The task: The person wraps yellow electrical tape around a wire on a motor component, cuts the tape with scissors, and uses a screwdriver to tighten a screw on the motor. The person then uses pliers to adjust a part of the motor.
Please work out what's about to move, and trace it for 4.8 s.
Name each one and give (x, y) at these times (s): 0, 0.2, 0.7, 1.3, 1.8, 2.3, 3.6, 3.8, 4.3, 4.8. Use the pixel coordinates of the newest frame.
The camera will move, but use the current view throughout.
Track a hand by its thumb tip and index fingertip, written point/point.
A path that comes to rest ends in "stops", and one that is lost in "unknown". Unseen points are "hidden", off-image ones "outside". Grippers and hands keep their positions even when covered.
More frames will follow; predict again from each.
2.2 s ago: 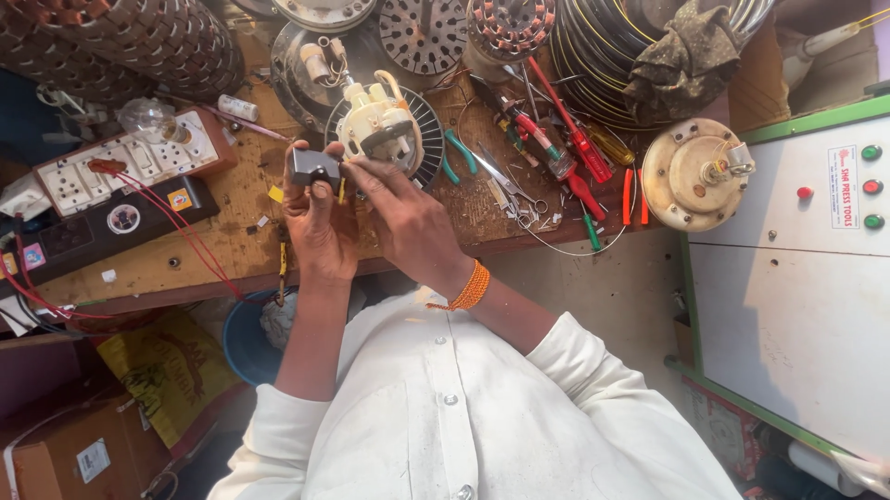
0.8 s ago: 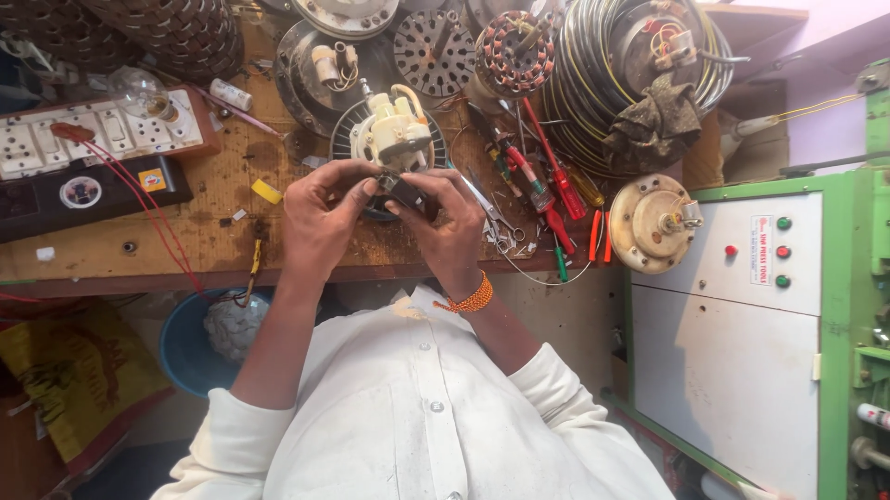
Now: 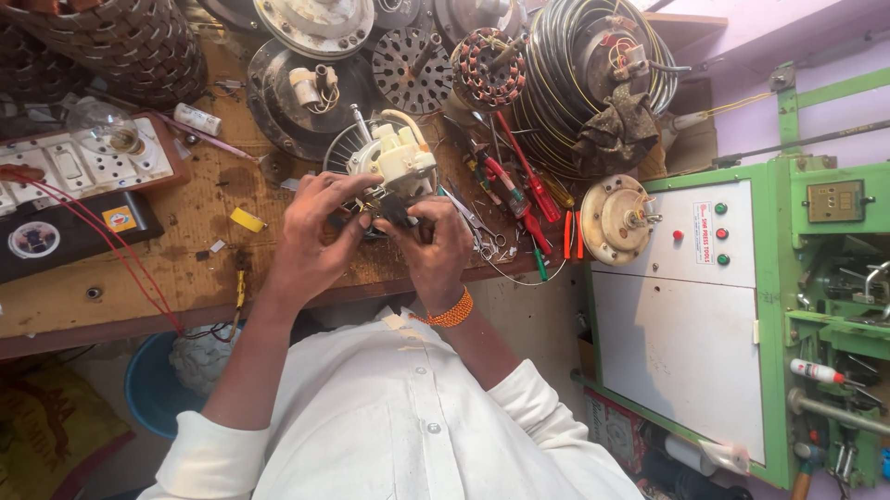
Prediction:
black box capacitor: (394, 210) (380, 196) (374, 202) (392, 203) hidden hidden (456, 181) (453, 179) stops
small metal screw: hidden hidden hidden hidden hidden hidden (479, 193) (474, 191) (461, 186) (462, 188)
left hand: (369, 220)/(376, 175) (374, 225)/(367, 169) (385, 219)/(379, 174) (400, 223)/(412, 185) (399, 218)/(386, 188) (396, 215)/(374, 175) (473, 195)/(466, 163) (470, 194)/(463, 160) (459, 190)/(452, 157) (457, 195)/(457, 158)
right hand: (376, 221)/(412, 200) (370, 210)/(401, 196) (433, 218)/(440, 212) (464, 231)/(462, 223) (453, 253)/(450, 254) (285, 257)/(272, 241) (485, 204)/(486, 200) (478, 201)/(479, 194) (469, 195)/(464, 195) (468, 194)/(475, 185)

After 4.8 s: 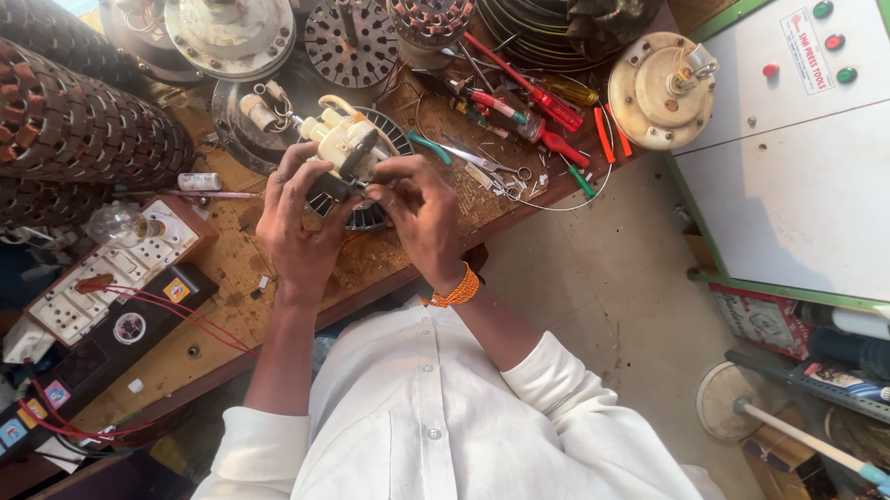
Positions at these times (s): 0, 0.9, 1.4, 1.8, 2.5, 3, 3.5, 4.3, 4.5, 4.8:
white fan motor with metal shaft: (348, 144) (348, 144) (348, 144) (348, 144) (348, 144) (348, 144) (348, 144) (341, 165) (332, 162) (324, 159)
black box capacitor: (331, 185) (326, 179) (332, 182) (332, 182) (342, 180) (335, 182) (339, 183) (337, 199) (341, 196) (350, 197)
long red screwdriver: (528, 87) (528, 87) (528, 87) (528, 87) (528, 87) (528, 87) (528, 87) (526, 91) (542, 95) (678, 116)
left hand: (361, 193)/(325, 159) (348, 194)/(318, 154) (356, 195)/(325, 154) (355, 193)/(328, 152) (360, 197)/(336, 153) (353, 202)/(331, 158) (355, 203)/(339, 155) (357, 198)/(347, 181) (354, 179)/(345, 171) (370, 183)/(360, 170)
right hand: (368, 188)/(378, 174) (366, 180)/(373, 179) (369, 188)/(375, 179) (379, 191)/(382, 174) (372, 189)/(381, 179) (367, 189)/(376, 181) (408, 168)/(406, 173) (567, 124)/(577, 106) (591, 131)/(601, 110) (780, 184)/(782, 165)

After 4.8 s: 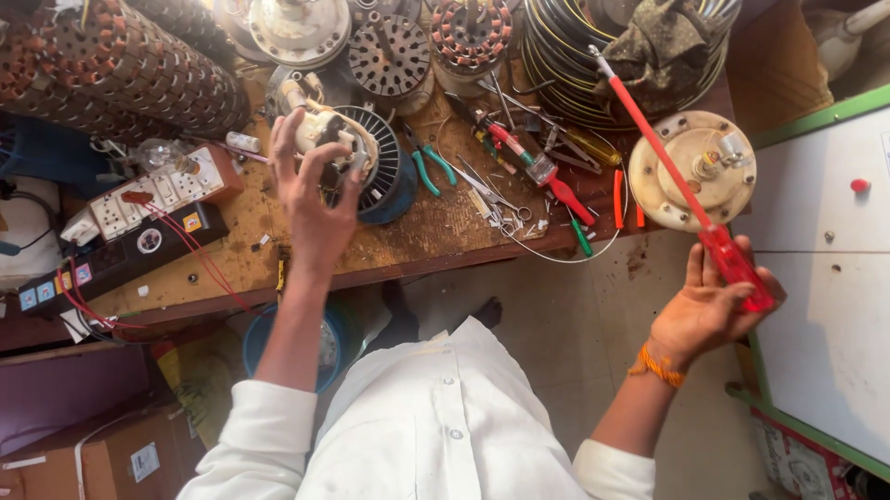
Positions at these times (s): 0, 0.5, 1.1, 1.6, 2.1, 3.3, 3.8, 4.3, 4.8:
white fan motor with metal shaft: (337, 143) (325, 153) (322, 146) (321, 142) (327, 139) (296, 153) (278, 153) (272, 147) (289, 144)
black box capacitor: (330, 176) (319, 180) (314, 186) (314, 184) (319, 179) (298, 181) hidden hidden hidden
long red screwdriver: (686, 190) (503, 238) (485, 245) (480, 243) (487, 250) (476, 266) (479, 278) (480, 279) (484, 287)
left hand: (354, 170)/(343, 155) (339, 184)/(339, 166) (336, 178)/(338, 164) (339, 177)/(340, 164) (339, 176)/(339, 163) (318, 180)/(284, 133) (316, 184)/(280, 131) (315, 180)/(282, 132) (323, 177)/(286, 122)
right hand: (750, 280)/(764, 264) (618, 289)/(630, 280) (597, 298)/(608, 291) (591, 299)/(601, 293) (596, 310)/(615, 306) (577, 336)/(598, 315) (570, 356)/(607, 333) (568, 369)/(602, 344) (578, 370)/(596, 347)

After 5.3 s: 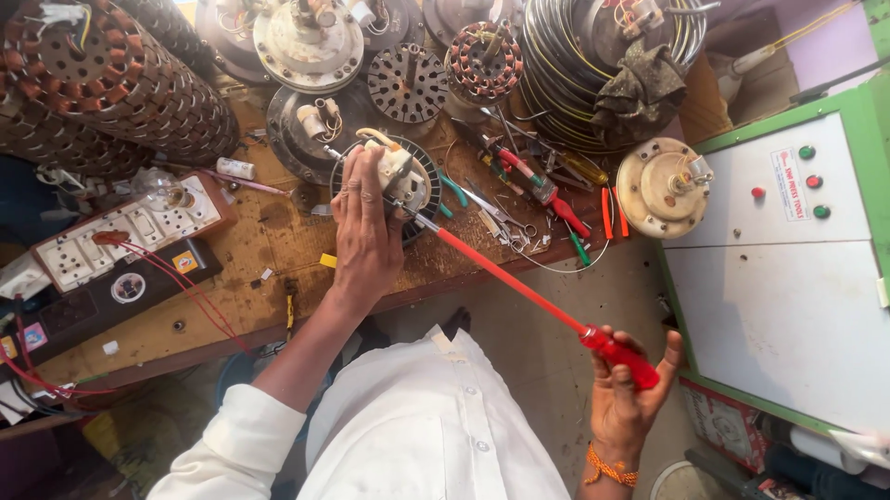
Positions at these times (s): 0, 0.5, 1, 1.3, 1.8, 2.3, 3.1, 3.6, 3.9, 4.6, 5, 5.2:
long red screwdriver: (540, 300) (534, 284) (531, 293) (536, 295) (530, 296) (535, 298) (512, 305) (513, 319) (513, 320) (512, 325) (502, 303) (504, 320)
left hand: (395, 207)/(371, 153) (401, 201)/(383, 147) (406, 200)/(386, 149) (406, 199)/(386, 146) (404, 200)/(378, 148) (404, 202)/(373, 152) (395, 211)/(346, 142) (395, 217)/(361, 145) (394, 216)/(362, 146) (391, 212)/(376, 149) (387, 212)/(371, 155) (394, 214)/(379, 155)
right hand: (627, 363)/(657, 331) (637, 347)/(648, 331) (629, 344)/(640, 325) (639, 349)/(656, 329) (619, 364)/(653, 333) (641, 350)/(643, 339) (570, 373)/(587, 356) (559, 402)/(580, 361) (604, 371)/(564, 370) (571, 383)/(538, 363) (546, 344)/(539, 322) (540, 345)/(521, 371)

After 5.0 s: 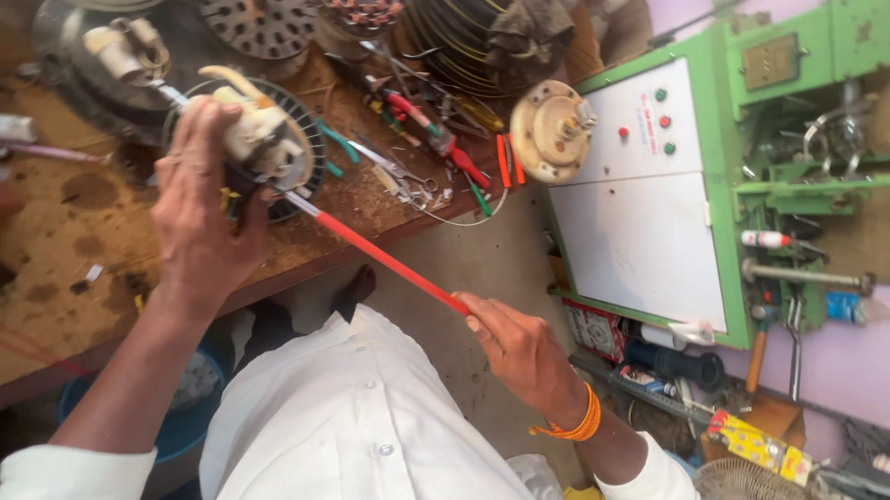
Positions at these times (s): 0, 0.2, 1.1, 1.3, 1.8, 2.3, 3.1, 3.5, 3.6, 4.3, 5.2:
white fan motor with metal shaft: (261, 139) (273, 135) (269, 130) (275, 129) (242, 133) (242, 133) (267, 165) (271, 183) (279, 185) (109, 182) (143, 223)
black box capacitor: (238, 178) (254, 177) (251, 175) (258, 175) (224, 170) (224, 170) (254, 201) (251, 222) (259, 224) (21, 275) (47, 301)
long red screwdriver: (417, 279) (424, 295) (409, 260) (406, 263) (473, 182) (434, 105) (419, 94) (442, 132) stops
left hand: (257, 184)/(215, 110) (267, 185)/(228, 110) (270, 179)/(231, 108) (274, 183)/(253, 116) (198, 217)/(113, 182) (259, 254)/(166, 220) (309, 218)/(157, 131) (314, 239)/(220, 137) (315, 241)/(234, 141) (143, 241)/outside (89, 295)/(91, 214)
right hand: (468, 318)/(458, 294) (462, 318)/(444, 347) (445, 297)/(427, 292) (444, 301)/(423, 299) (501, 232)/(502, 207) (475, 132)/(468, 111) (433, 121)/(424, 111) (346, 194)/(316, 148) (340, 205)/(306, 148) (307, 184)/(273, 132) (316, 214)/(312, 201)

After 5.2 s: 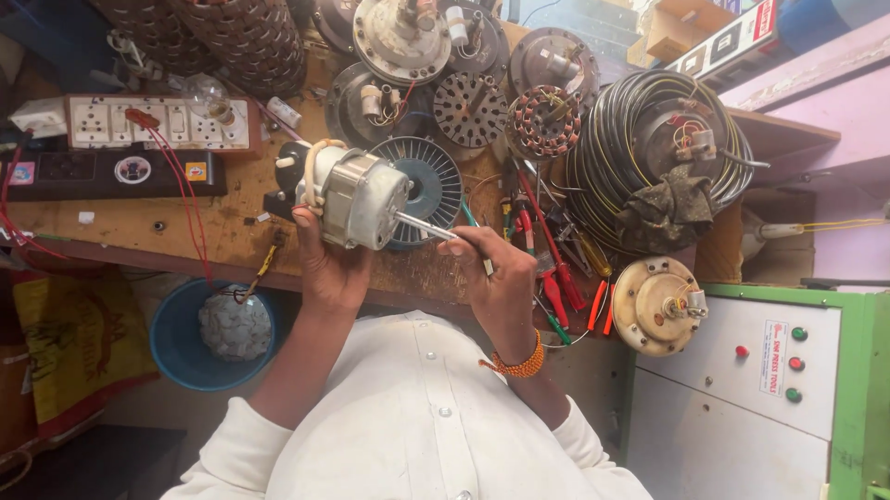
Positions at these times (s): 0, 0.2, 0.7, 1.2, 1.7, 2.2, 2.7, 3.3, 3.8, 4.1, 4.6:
white fan motor with metal shaft: (350, 194) (349, 200) (342, 197) (339, 189) (345, 188) (351, 189) (356, 188) (369, 192) (367, 183) (370, 175) (371, 174)
black box capacitor: (280, 207) (272, 215) (257, 203) (254, 198) (261, 190) (269, 190) (265, 168) (287, 171) (290, 162) (291, 158) (294, 150)
left hand: (298, 217)/(324, 177) (318, 218)/(318, 175) (298, 215)/(302, 166) (307, 208)/(277, 163) (309, 201)/(287, 160) (313, 199)/(300, 155) (315, 192)/(299, 150) (330, 199)/(317, 145) (329, 181)/(308, 143) (336, 175)/(309, 126) (327, 179)/(320, 135)
right hand: (452, 242)/(452, 235) (453, 241)/(445, 250) (450, 250)/(443, 254) (447, 248)/(446, 238) (452, 251)/(446, 246) (445, 254)/(444, 247) (440, 267)/(438, 273) (444, 267)/(443, 268) (448, 256)/(433, 281) (451, 258)/(442, 262) (456, 265)/(441, 276)

